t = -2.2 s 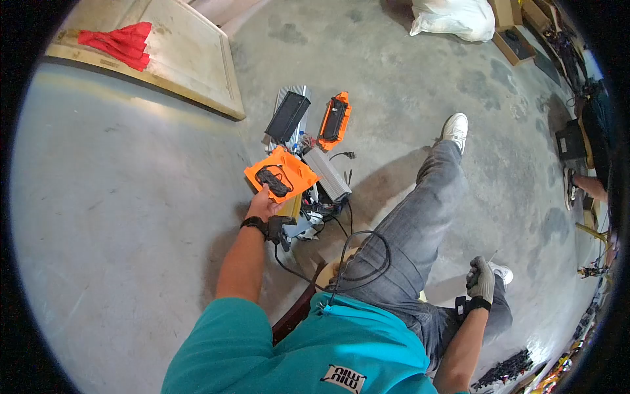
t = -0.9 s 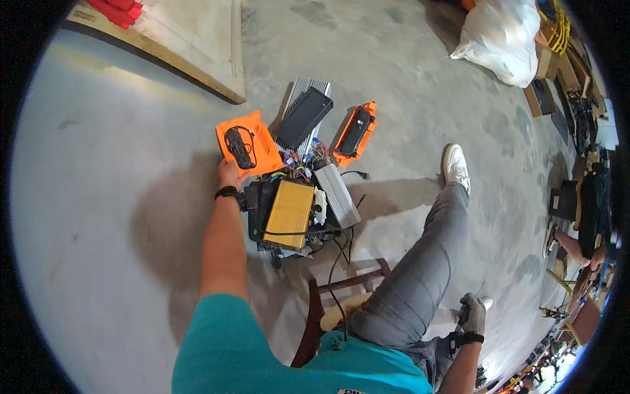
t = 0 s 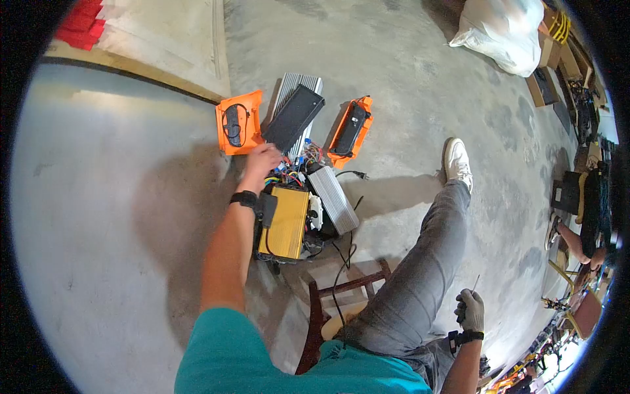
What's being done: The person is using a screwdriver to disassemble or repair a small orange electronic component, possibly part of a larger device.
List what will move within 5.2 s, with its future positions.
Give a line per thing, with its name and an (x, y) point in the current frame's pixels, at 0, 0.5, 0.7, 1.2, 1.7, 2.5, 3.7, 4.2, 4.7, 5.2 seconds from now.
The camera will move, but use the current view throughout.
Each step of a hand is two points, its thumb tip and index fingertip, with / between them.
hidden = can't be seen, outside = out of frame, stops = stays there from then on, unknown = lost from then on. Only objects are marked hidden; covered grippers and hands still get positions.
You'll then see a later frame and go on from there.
long orange housing with black display module: (350, 130) (352, 134) (346, 136) (369, 154) (469, 152) (475, 297) (469, 316) (458, 324) (458, 328) (463, 309)
green-handled screwdriver: (471, 297) (461, 311) (452, 321) (454, 321) (458, 325) (464, 330) hidden hidden hidden (475, 337)
left hand: (273, 151)/(274, 147) (355, 152)/(332, 142) (346, 153)/(328, 139) (365, 149)/(369, 156) (479, 163)/(471, 156) (471, 311)/(472, 299) (460, 330)/(470, 302) (482, 320)/(475, 310) (478, 325)/(474, 310) (479, 313)/(480, 294)
right hand: (464, 288)/(460, 295) (456, 307)/(451, 311) (447, 316)/(441, 321) (450, 317)/(445, 318) (460, 322)/(455, 316) (469, 328)/(466, 321) (469, 323)/(465, 312) (460, 329)/(457, 316) (458, 323)/(455, 314) (471, 348)/(473, 334)

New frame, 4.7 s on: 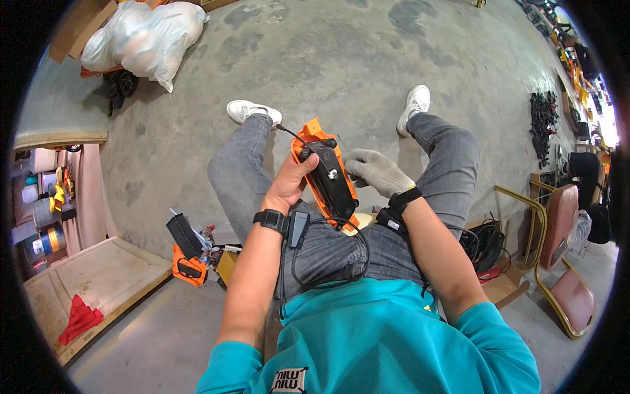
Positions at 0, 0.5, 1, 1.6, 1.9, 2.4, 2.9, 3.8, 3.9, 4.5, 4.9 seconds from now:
long orange housing with black display module: (326, 177) (303, 167) (306, 169) stops
green-handled screwdriver: hidden (363, 148) (352, 157) (355, 158) (355, 157) (354, 155) (354, 156) (357, 163) (360, 164) (355, 160) (358, 157)
left hand: (312, 157)/(323, 145) (309, 147)/(297, 138) (319, 158)/(303, 140) (317, 152)/(304, 139) (318, 152)/(306, 141) (318, 152)/(308, 141) (318, 153)/(308, 141) (321, 157)/(296, 134) (323, 159)/(297, 134) (321, 157)/(297, 140) (322, 156)/(298, 140)
right hand: (344, 166)/(340, 165) (372, 160)/(365, 148) (361, 165)/(350, 157) (365, 164)/(353, 161) (365, 162)/(353, 160) (364, 163)/(354, 159) (364, 163)/(354, 160) (367, 158)/(357, 167) (368, 161)/(359, 172) (362, 161)/(362, 158) (369, 142)/(368, 161)

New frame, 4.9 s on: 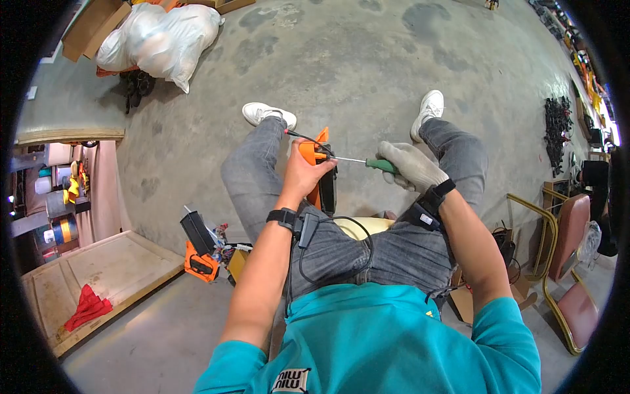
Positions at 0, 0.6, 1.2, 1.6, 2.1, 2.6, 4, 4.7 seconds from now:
green-handled screwdriver: (367, 163) (362, 156) stops
right hand: (379, 148)/(377, 167) (378, 140)/(378, 150) (376, 149)/(374, 150) (374, 145)/(372, 145) (375, 140)/(373, 144) (376, 141)/(375, 141) (377, 143)/(376, 151) (381, 140)/(378, 149)

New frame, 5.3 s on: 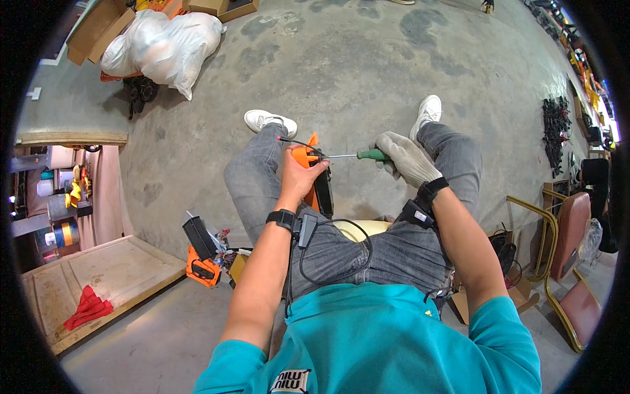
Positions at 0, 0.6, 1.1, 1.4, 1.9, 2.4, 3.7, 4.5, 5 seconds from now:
right hand: (376, 147)/(373, 152) (376, 143)/(374, 146) (376, 147)/(374, 148) (374, 143)/(372, 143) (375, 142)/(372, 140) (374, 145)/(372, 145) (376, 145)/(374, 148) (378, 145)/(375, 150) (352, 171)/(351, 159)

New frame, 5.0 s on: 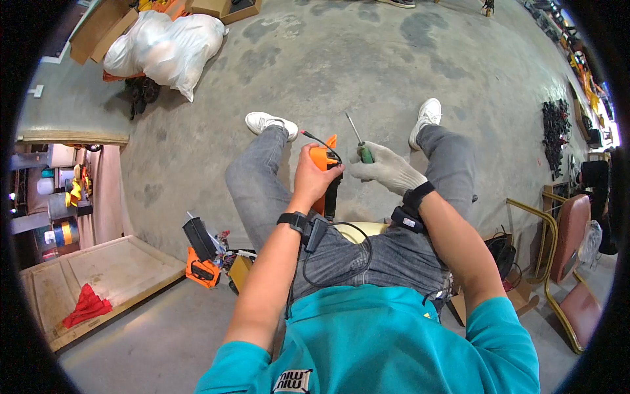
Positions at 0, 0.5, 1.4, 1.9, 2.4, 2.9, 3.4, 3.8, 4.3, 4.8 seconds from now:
long orange housing with black display module: (326, 177) (331, 178) (324, 177) (319, 176) (317, 159) (358, 164) (349, 151) (341, 155) (335, 156) (331, 161)
green-handled screwdriver: (361, 145) (353, 151) (360, 150) (373, 140) (369, 157) (355, 130) (373, 138) (365, 144) (360, 148) (359, 151)
left hand: (337, 166)/(312, 146) (341, 170)/(318, 144) (335, 166)/(311, 147) (329, 165)/(303, 147) (330, 153)/(298, 130) (374, 195)/(389, 160) (337, 165)/(317, 145) (350, 173)/(341, 160) (347, 174)/(340, 155) (342, 171)/(337, 157)
right hand: (351, 172)/(351, 161) (346, 171)/(350, 163) (357, 168)/(362, 167) (367, 153)/(369, 151) (354, 154)/(353, 162) (367, 166)/(354, 149) (353, 150)/(348, 139) (345, 159)/(353, 148) (346, 168)/(351, 152) (347, 165)/(349, 161)

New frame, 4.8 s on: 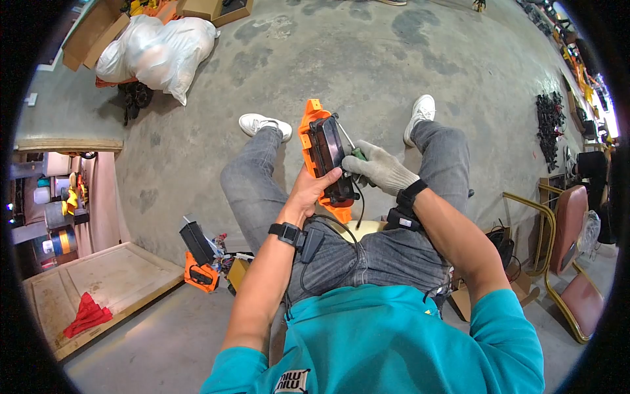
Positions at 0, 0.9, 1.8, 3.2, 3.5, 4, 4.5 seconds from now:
long orange housing with black display module: (327, 160) (305, 155) (304, 155) (307, 161) stops
green-handled screwdriver: (354, 149) (360, 160) (346, 186) stops
left hand: (338, 169)/(332, 155) (318, 165)/(308, 154) (317, 164)/(310, 155) (318, 169)/(314, 165) stops
right hand: (343, 163)/(345, 160) (369, 169)/(366, 152) (357, 191)/(350, 187) (354, 175)/(357, 181) (354, 183)/(357, 174) (356, 174)/(359, 168) (355, 170)/(360, 172)

